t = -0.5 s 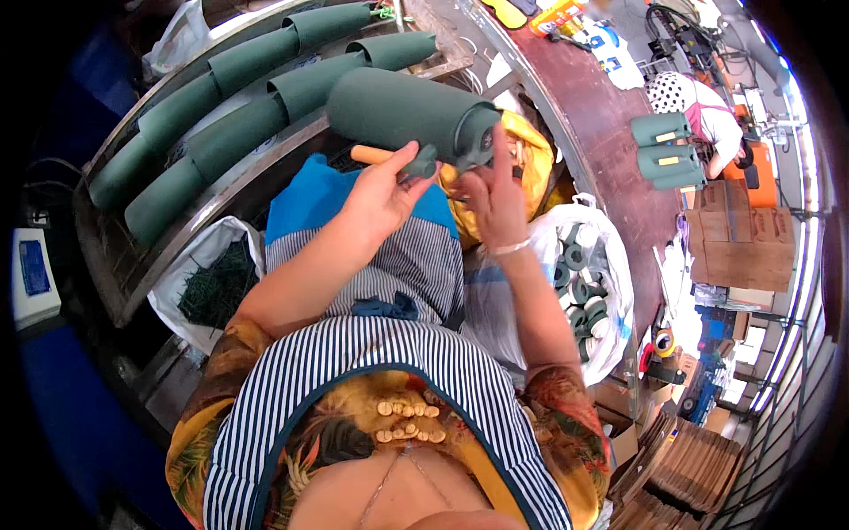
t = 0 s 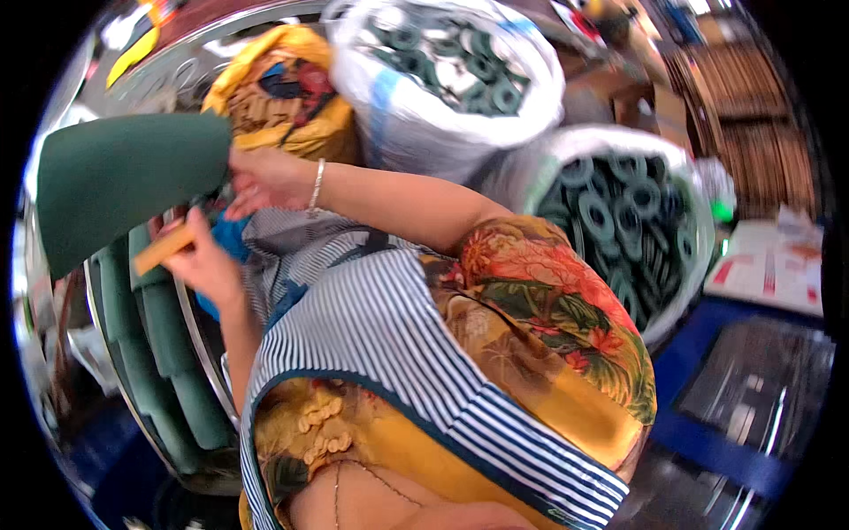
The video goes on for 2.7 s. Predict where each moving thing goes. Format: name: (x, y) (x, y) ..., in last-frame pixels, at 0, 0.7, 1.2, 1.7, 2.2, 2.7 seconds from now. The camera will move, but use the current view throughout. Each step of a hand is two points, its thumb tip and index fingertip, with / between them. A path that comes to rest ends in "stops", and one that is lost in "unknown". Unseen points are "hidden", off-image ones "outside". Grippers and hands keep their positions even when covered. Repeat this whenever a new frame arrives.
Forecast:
large dark green plastic tube: (126, 176) (237, 245) (232, 253) (255, 237) (210, 210) (274, 284)
wooden handle with green plastic end: (167, 246) (187, 278) (177, 314) (180, 221) (158, 252) (219, 243)
green plastic ring end cap: hidden hidden (275, 122) (292, 131) (253, 84) (280, 211)
left hand: (194, 209)/(161, 213) (193, 306)/(180, 297) (187, 360)/(172, 343) (161, 254)/(186, 248) (166, 300)/(140, 295) (204, 277)/(226, 258)
right hand: (230, 151)/(224, 178) (575, 169)/(585, 164) (313, 127)/(267, 109) (385, 229)/(311, 180) (277, 75)/(242, 84) (361, 234)/(301, 223)

